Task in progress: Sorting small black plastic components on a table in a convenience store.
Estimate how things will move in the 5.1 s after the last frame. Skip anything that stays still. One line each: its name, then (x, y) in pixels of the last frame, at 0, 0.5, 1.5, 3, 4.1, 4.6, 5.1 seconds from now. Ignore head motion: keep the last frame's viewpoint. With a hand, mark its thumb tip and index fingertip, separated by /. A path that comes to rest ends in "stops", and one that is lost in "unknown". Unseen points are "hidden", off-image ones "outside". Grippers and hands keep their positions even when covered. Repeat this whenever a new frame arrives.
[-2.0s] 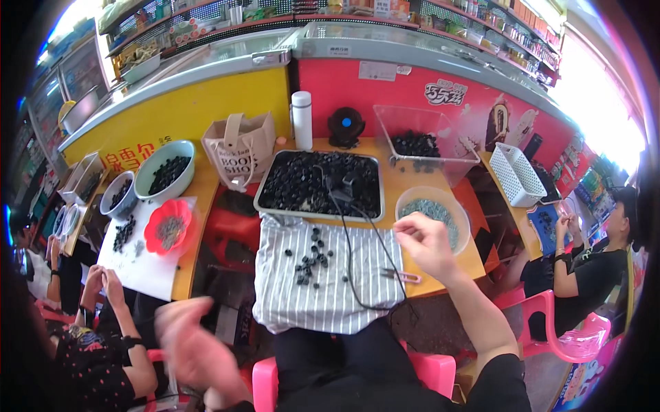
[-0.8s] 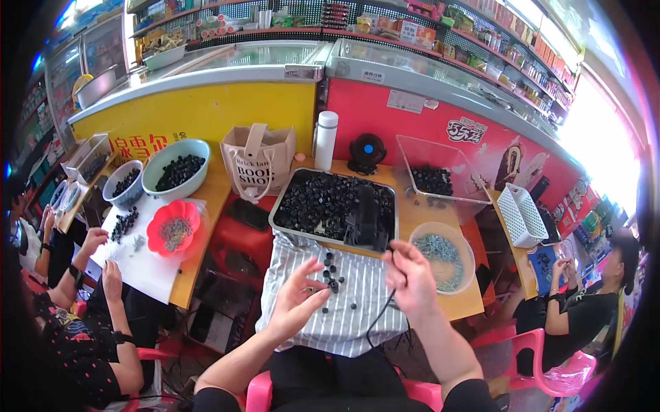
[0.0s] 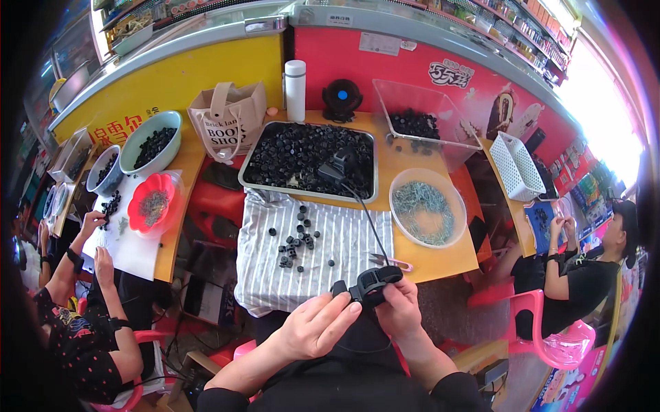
black strap-on camera with cable: (369, 286) (367, 294) (331, 284) (318, 271) (287, 312) (282, 331) (281, 325)
left hand: (339, 313)/(354, 300) (365, 335)/(379, 322) (302, 284)/(316, 262) (301, 251)/(310, 237) (331, 216)/(334, 198) (299, 170)/(306, 172) (308, 169)/(318, 175)
right hand: (388, 287)/(378, 276) (379, 289)/(360, 286) (341, 297)/(339, 269) (322, 293)/(334, 271) (290, 327)/(291, 310) (290, 348)/(286, 326) (294, 337)/(289, 318)

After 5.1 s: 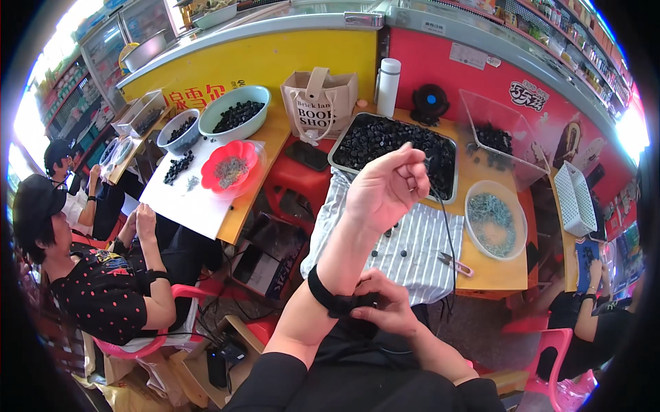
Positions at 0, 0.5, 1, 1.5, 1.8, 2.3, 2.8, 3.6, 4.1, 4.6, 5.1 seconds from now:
black strap-on camera with cable: (344, 301) (323, 311) (327, 306) hidden hidden hidden hidden hidden hidden hidden hidden
black strap-on camera with cable: (422, 166) (422, 166) (422, 166) (422, 166) (423, 169) (436, 167) (439, 245) (460, 296) (465, 307) (479, 319) (464, 344)
left hand: (409, 157)/(416, 164) (389, 198)/(396, 190) (385, 198)/(383, 195) (365, 203)/(371, 201) (369, 217)/(374, 215) (392, 209)/(392, 192) (437, 264)/(429, 262) (458, 318)/(455, 315) (459, 337)/(454, 328) (460, 351)/(475, 333) (458, 354)/(469, 332)
right hand: (353, 314)/(355, 295) (331, 323)/(329, 303) (331, 317)/(332, 294) (380, 265)/(379, 252) (433, 165)/(439, 177) (423, 178)/(429, 175) (425, 268)/(427, 249) (455, 287)/(477, 252) (483, 230)/(495, 219) (485, 214)/(485, 213) (518, 237)/(523, 233)

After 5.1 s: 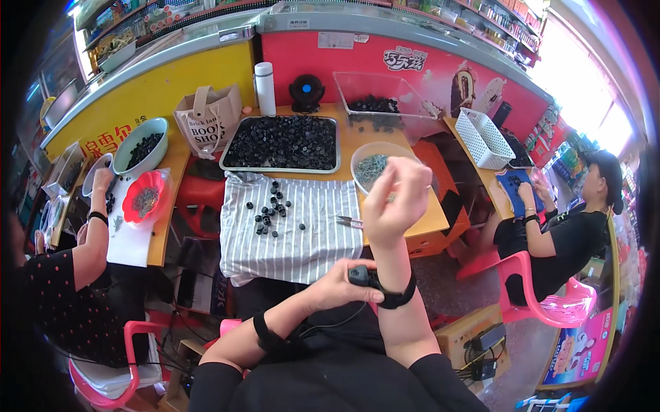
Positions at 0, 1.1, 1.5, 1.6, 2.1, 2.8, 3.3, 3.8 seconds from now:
black strap-on camera with cable: (379, 284) (361, 271) (361, 263) (356, 262) hidden hidden hidden hidden
small black plastic cap: (302, 227) (302, 227) (302, 227) (302, 227) (302, 226) (325, 225) (320, 225) hidden
left hand: (385, 299)/(391, 276) (386, 282)/(392, 256) (390, 284)/(401, 257) (387, 287)/(401, 260) (259, 238)/(260, 227) (267, 211)/(261, 195) (259, 182)/(253, 164) (282, 189)/(280, 165)
right hand: (389, 166)/(390, 160) (366, 160)/(370, 155) (346, 162)/(346, 155) (350, 167)/(350, 161) (312, 236)/(312, 228) (326, 232)/(327, 227) (321, 184)/(321, 175) (287, 169)/(291, 167)

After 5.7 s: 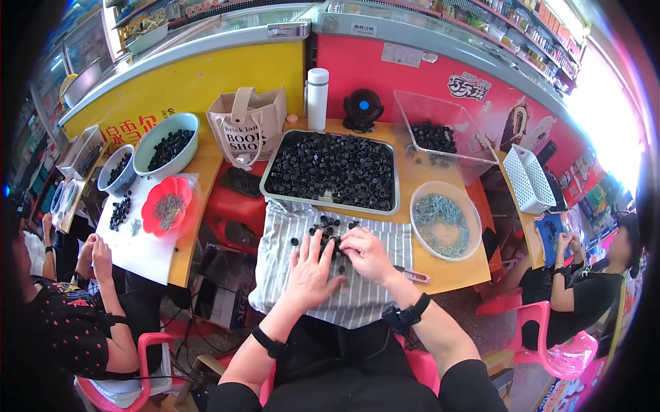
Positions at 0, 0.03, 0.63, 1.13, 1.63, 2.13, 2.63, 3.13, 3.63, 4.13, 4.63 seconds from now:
handful of black plastic caps: (332, 237) (332, 237) (348, 247) stops
small black plastic cap: hidden hidden hidden hidden (375, 277) (375, 277) (375, 277) (372, 281) (369, 286) stops
left hand: (342, 277)/(335, 241) (341, 276)/(332, 241) (335, 273)/(332, 254) (347, 289)/(348, 278) (369, 292)/(368, 279) (375, 279)/(379, 270) (365, 277)/(365, 275) (370, 284)/(380, 274) (360, 286)/(366, 278) (360, 291)/(367, 282) (356, 288)/(361, 276)
right hand: (346, 249)/(345, 248) (344, 251)/(343, 249) (386, 274)/(387, 271) (374, 279)/(376, 272) (383, 264)/(384, 263) (382, 280)/(382, 277) (389, 277)/(391, 275) (393, 282)/(394, 280) (380, 289)/(381, 287) (371, 297)/(373, 290) (369, 293)/(371, 284)

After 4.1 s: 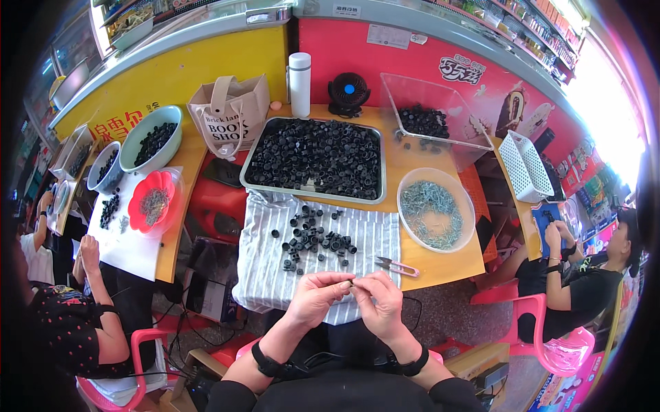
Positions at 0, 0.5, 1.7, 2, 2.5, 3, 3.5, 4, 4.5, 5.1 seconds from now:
small black plastic cap: (351, 283) (352, 282) (356, 267) (350, 284) (343, 291) (344, 295) (343, 296) (341, 298) stops
left hand: (343, 285)/(350, 275) (338, 281)/(344, 269) (354, 274)/(363, 261) (342, 292)/(352, 275) (335, 294)/(348, 279) (333, 299)/(340, 285) (333, 300)/(342, 288) (334, 303)/(342, 290) stops
right hand: (353, 291)/(355, 285) (352, 287)/(353, 277) (375, 279)/(376, 267) (357, 290)/(358, 279) (349, 297)/(349, 285) (352, 300)/(357, 295) (349, 303)/(352, 297) (351, 310)/(351, 301) (348, 312)/(348, 307) (342, 310)/(344, 306)

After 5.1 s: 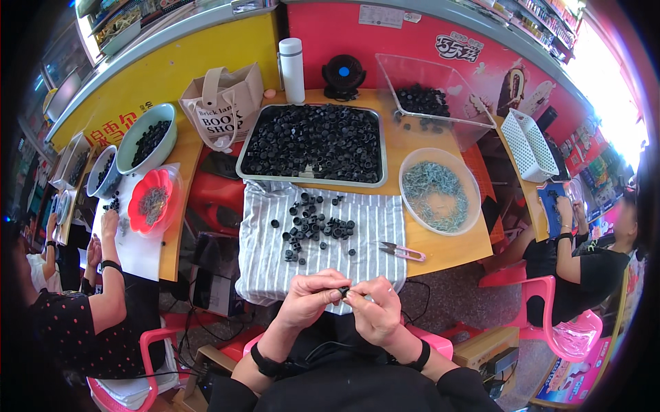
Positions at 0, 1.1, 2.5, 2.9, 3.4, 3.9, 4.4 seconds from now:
small black plastic cap: (343, 291) (345, 290) (344, 280) (348, 279) (344, 281) (373, 268) hidden
left hand: (338, 296)/(347, 282) (337, 294)/(344, 284) (336, 277)/(347, 275) (332, 278)/(350, 273) (332, 274)/(346, 278) stops
right hand: (348, 299)/(349, 295) (346, 296)/(353, 290) (341, 290)/(345, 276) (346, 287)/(347, 275) (340, 290)/(344, 276) (369, 270)/(374, 260) (383, 196)/(382, 185)

